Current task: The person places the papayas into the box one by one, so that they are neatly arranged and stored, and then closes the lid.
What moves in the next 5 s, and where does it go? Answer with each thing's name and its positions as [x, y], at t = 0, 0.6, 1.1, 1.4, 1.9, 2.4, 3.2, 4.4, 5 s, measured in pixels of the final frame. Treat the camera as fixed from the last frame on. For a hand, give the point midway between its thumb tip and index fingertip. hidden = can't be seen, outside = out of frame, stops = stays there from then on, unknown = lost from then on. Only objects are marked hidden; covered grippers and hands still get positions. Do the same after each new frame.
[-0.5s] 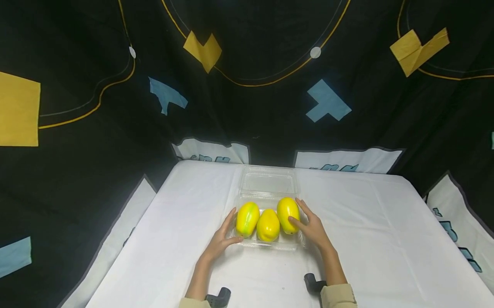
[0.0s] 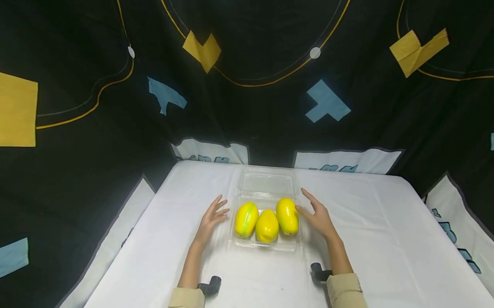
clear plastic clamshell box lid: [267, 182] [267, 182] [267, 182] [267, 182] [268, 181] [269, 173] [270, 168] [271, 200] [270, 214]
left hand: [219, 203] [226, 157] [229, 161] [233, 170] [238, 176] [235, 170] [229, 147] [228, 176] [226, 213]
right hand: [292, 196] [305, 164] [301, 167] [294, 175] [288, 179] [290, 173] [298, 156] [298, 185] [297, 220]

